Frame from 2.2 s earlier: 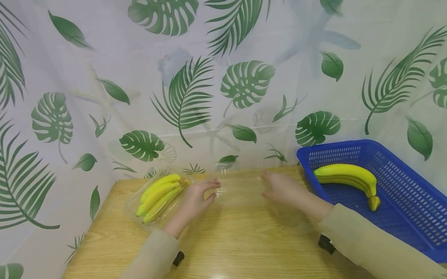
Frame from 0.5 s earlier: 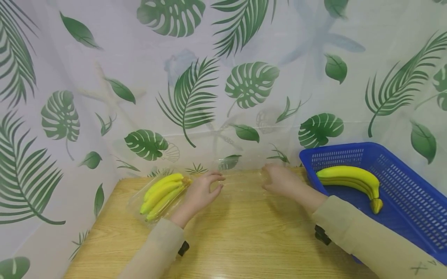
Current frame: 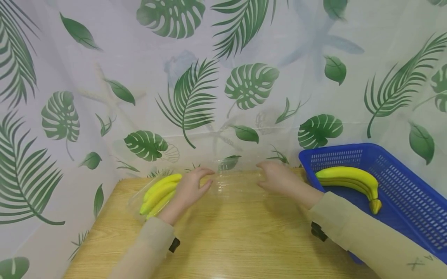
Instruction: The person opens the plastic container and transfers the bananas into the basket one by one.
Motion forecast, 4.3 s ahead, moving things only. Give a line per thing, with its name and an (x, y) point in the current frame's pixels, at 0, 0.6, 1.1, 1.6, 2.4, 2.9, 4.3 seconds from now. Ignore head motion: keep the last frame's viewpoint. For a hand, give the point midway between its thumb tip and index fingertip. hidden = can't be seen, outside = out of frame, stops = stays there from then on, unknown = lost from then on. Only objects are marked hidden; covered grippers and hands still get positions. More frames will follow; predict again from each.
clear plastic clamshell of bananas: (159, 198) (159, 198) (159, 198) (159, 198) (166, 200) (167, 201) (168, 207)
bunch of yellow bananas: (160, 195) (160, 195) (160, 195) (160, 195) (167, 195) (167, 196) (168, 202)
left hand: (222, 174) (211, 174) (199, 176) (184, 177) (171, 181) (166, 186) (166, 199)
right hand: (261, 171) (250, 171) (238, 171) (224, 172) (210, 178) (205, 181) (198, 191)

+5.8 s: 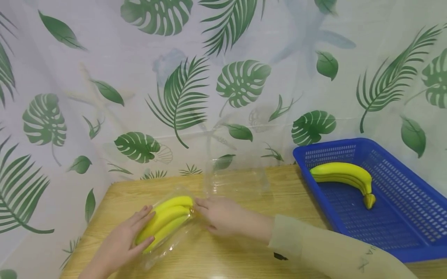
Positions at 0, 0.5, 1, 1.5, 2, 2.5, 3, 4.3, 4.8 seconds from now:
clear plastic clamshell of bananas: (166, 226) (171, 230) (177, 234) (181, 239) (191, 241) (203, 241) (218, 236) (242, 226) (244, 223)
bunch of yellow bananas: (166, 220) (171, 225) (177, 228) (181, 232) (191, 234) (204, 233) (220, 229) (242, 218) (244, 215)
left hand: (168, 217) (171, 223) (176, 226) (177, 231) (187, 233) (199, 235) (212, 233) (231, 224) unknown
right hand: (208, 209) (217, 217) (224, 223) (226, 232) (235, 239) (248, 241) (263, 240) (283, 232) (286, 230)

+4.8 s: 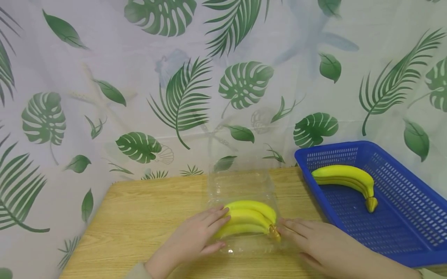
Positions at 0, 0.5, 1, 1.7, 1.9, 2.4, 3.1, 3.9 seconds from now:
right hand: (288, 232) (289, 230) (289, 230) (292, 228) (296, 226) (299, 225) (298, 233) (297, 238)

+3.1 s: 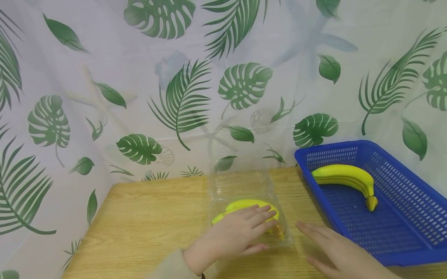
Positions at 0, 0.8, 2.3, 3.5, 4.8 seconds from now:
left hand: (276, 226) (286, 230) (288, 230) stops
right hand: (299, 233) (297, 238) (296, 233) (290, 234) (290, 236)

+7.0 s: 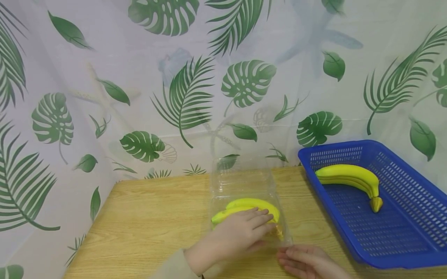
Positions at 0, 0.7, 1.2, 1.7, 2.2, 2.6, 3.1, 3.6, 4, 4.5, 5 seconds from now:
left hand: (274, 227) (257, 220) (245, 218) (233, 219) (228, 225) (227, 231) (227, 231) (227, 231) (227, 231) (230, 233) (230, 235)
right hand: (283, 243) (270, 247) (261, 248) (253, 248) (247, 251) (242, 248) (240, 243) (241, 242) (239, 241) (230, 242) (230, 243)

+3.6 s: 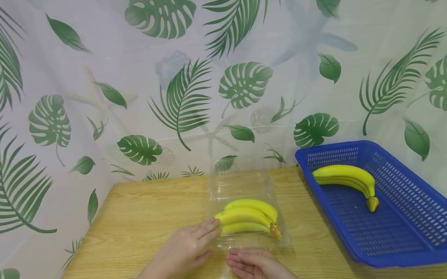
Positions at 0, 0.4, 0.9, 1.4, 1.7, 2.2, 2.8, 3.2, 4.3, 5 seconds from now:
right hand: (239, 243) (237, 242) (228, 243) stops

